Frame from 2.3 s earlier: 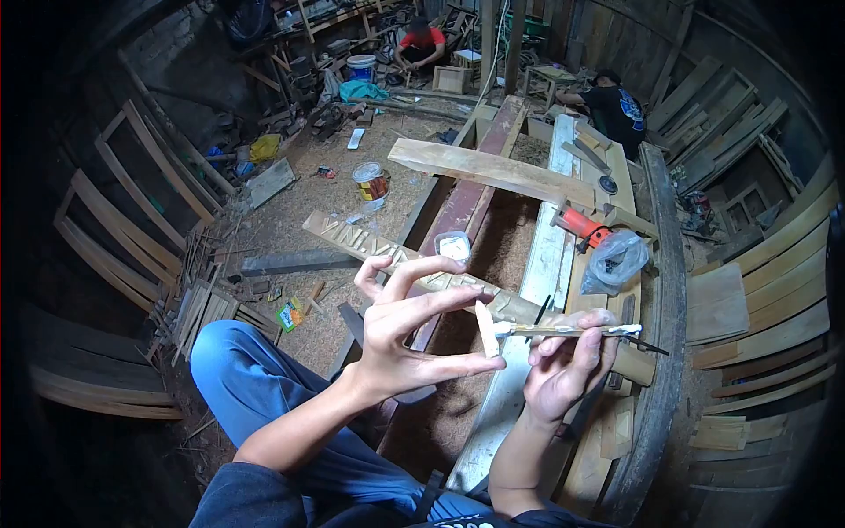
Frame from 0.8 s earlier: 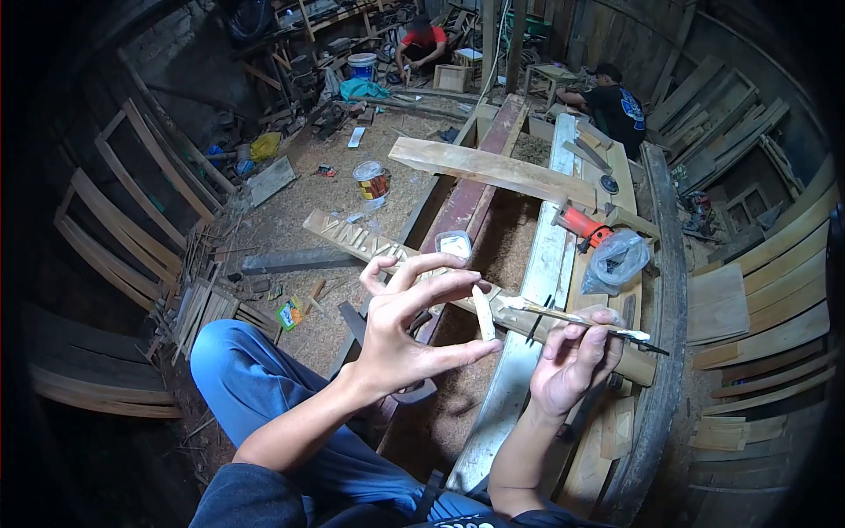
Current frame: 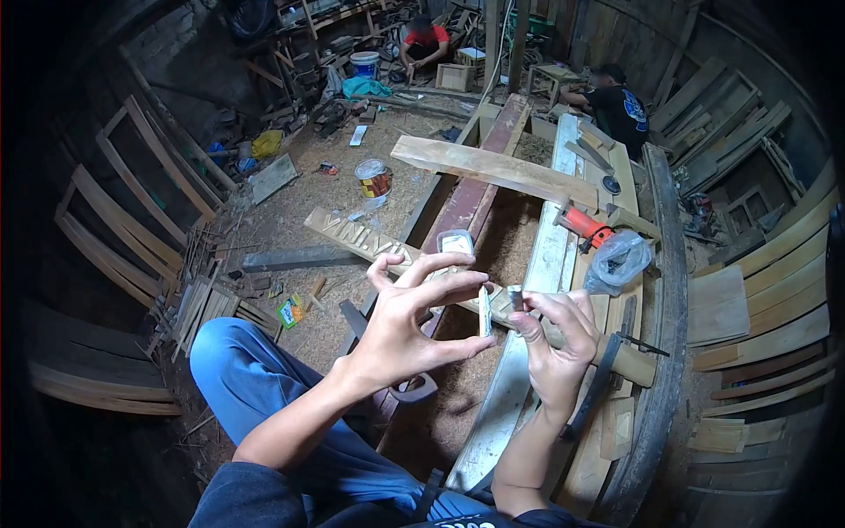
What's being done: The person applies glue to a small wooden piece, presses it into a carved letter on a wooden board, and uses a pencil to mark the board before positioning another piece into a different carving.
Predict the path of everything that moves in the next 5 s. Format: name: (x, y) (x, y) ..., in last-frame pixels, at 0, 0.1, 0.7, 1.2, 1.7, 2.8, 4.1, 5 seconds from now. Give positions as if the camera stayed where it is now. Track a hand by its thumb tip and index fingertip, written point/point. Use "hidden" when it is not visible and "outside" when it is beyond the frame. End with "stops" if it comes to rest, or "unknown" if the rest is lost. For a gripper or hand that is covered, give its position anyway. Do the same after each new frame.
thin glue applicator stick: (526, 302) (508, 302) (512, 307) (512, 310) (514, 311) (518, 310) (518, 321) (520, 335)
left hand: (484, 346)/(482, 277) (483, 346)/(480, 279) (475, 332)/(482, 273) (468, 331)/(479, 275) (474, 335)/(476, 272) (482, 347)/(477, 276) (481, 354)/(475, 273) (482, 355)/(474, 265)
right hand: (512, 311)/(526, 291) (508, 311)/(515, 291) (522, 313)/(508, 294) (523, 320)/(504, 299) (537, 320)/(518, 298) (530, 311)/(527, 298) (528, 321)/(520, 307) (527, 334)/(520, 319)

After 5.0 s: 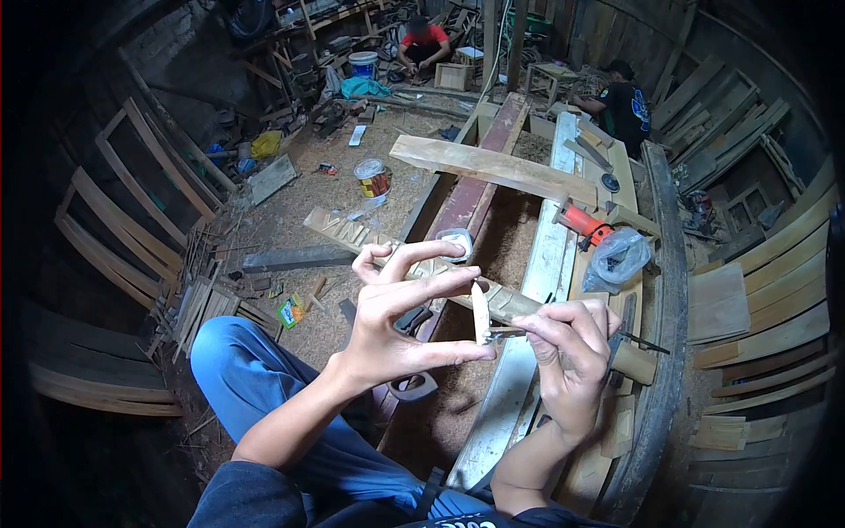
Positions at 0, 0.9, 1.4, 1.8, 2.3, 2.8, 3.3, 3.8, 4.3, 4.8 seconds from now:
small pointed wooden piece: (481, 314) (487, 323) (486, 323) (490, 327) (489, 322) (489, 321) (489, 323) (490, 331) (485, 335) (490, 319)
thin glue applicator stick: (518, 333) (520, 322) (521, 324) (529, 317) (527, 319) (529, 318) (534, 311) (531, 321) (534, 316) (555, 286)
left hand: (480, 352)/(472, 262) (484, 352)/(490, 279) (484, 353)/(488, 278) (487, 359)/(492, 282) (485, 352)/(491, 278) (486, 350)/(492, 277) (488, 353)/(493, 277) (480, 376)/(493, 285) (474, 379)/(484, 285) (485, 364)/(490, 275)
right hand: (525, 331)/(517, 316) (536, 329)/(523, 310) (533, 328)/(530, 312) (544, 324)/(538, 303) (543, 327)/(531, 305) (540, 326)/(532, 304) (546, 318)/(548, 298) (545, 316)/(542, 309) (550, 311)/(548, 304) (561, 304)/(568, 295)

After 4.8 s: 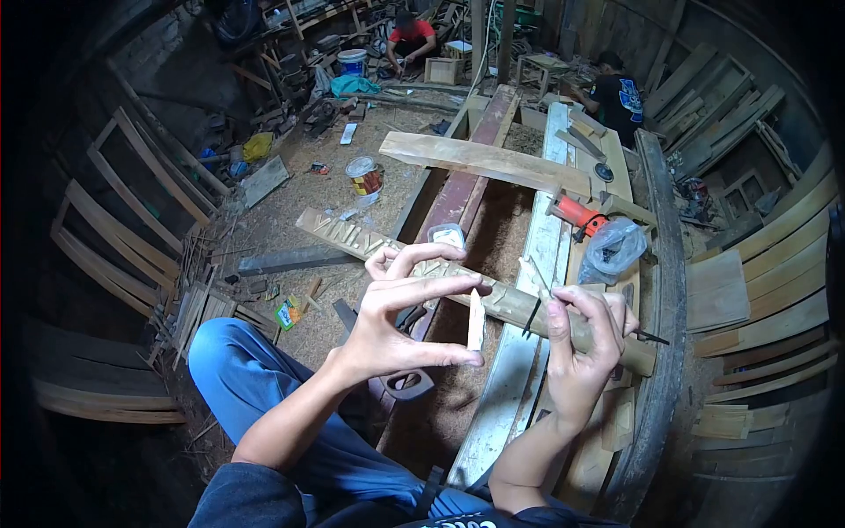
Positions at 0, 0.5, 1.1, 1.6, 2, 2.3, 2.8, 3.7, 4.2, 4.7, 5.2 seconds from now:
small pointed wooden piece: (475, 319) (485, 274) (480, 318) (490, 322) (500, 302) (493, 307) (490, 311) (498, 310) (508, 294) stops
thin glue applicator stick: (543, 282) (530, 319) (496, 353) stops
left hand: (472, 365)/(474, 273) (491, 292)/(476, 255) (484, 332)/(471, 302) (496, 337)/(481, 306) (507, 321)/(491, 278) (504, 331)/(485, 278) (502, 336)/(486, 280) (503, 335)/(497, 284) (476, 294)/(469, 279) (496, 300)/(494, 290) (496, 302)/(494, 291)
right hand: (550, 301)/(556, 292) (532, 311)/(537, 303) (501, 348)/(500, 348) (512, 350)/(513, 347) (517, 316)/(517, 310) (505, 315)/(502, 308) (500, 322)/(493, 315) (504, 320)/(498, 314) (510, 300)/(516, 298) stops

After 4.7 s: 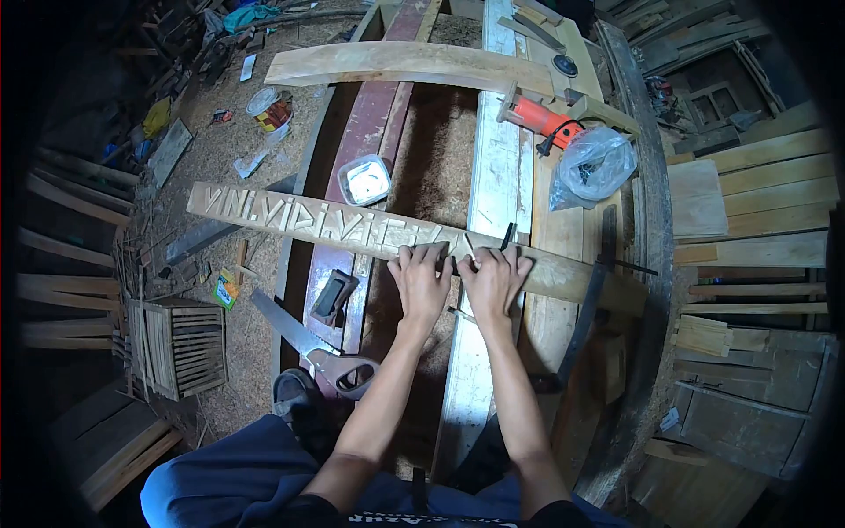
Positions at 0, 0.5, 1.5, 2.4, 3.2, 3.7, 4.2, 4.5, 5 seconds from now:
right hand: (468, 257)/(479, 254) (462, 256)/(473, 254) (458, 261)/(469, 256) (458, 261)/(461, 256) (459, 258)/(460, 251) (474, 262)/(473, 253) (468, 260)/(465, 256) (469, 259)/(465, 255) (467, 258)/(464, 249)

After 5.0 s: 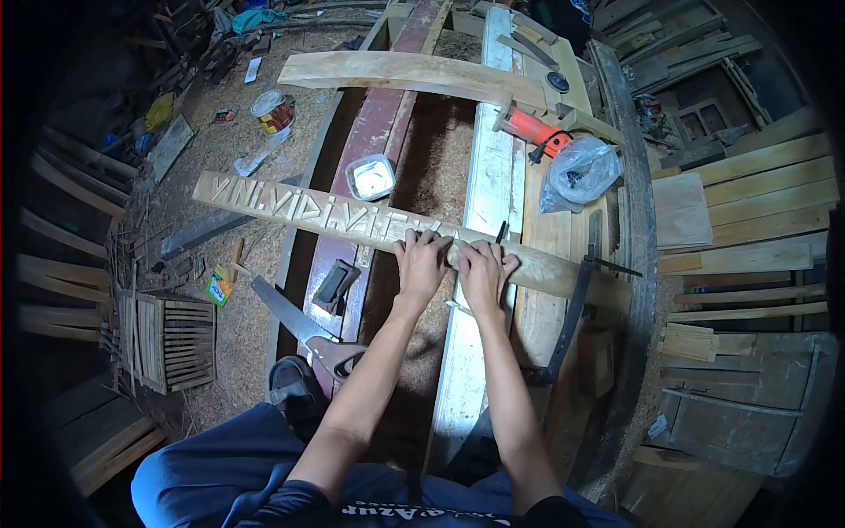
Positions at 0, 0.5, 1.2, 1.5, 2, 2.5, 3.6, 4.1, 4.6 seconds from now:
left hand: (438, 250)/(448, 236) (440, 255)/(448, 236) (438, 253)/(448, 236) (440, 252)/(448, 236) (438, 250)/(449, 235) (435, 257)/(438, 238) (442, 269)/(448, 240) stops

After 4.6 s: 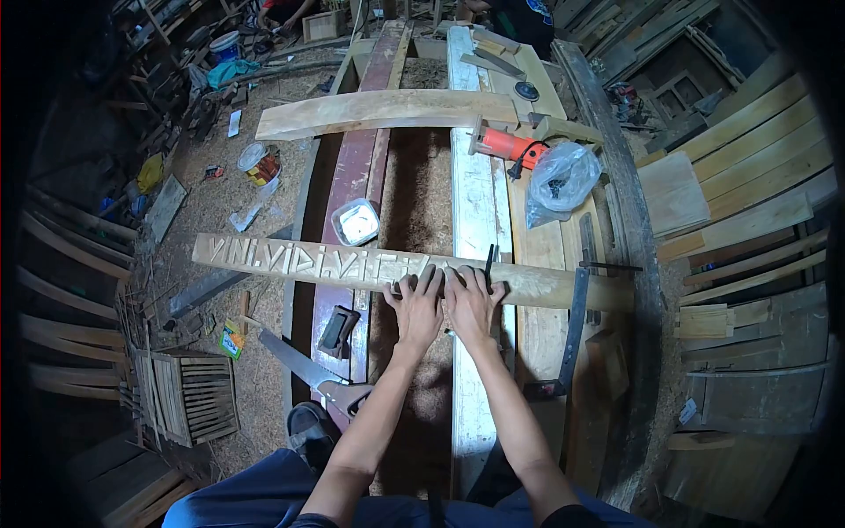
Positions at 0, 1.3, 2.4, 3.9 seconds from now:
left hand: (436, 297)/(437, 267) (430, 307)/(429, 279) (432, 310)/(431, 289) (437, 310)/(438, 285)
right hand: (451, 284)/(450, 269) (470, 303)/(472, 289) (453, 294)/(457, 288) (447, 302)/(446, 285)

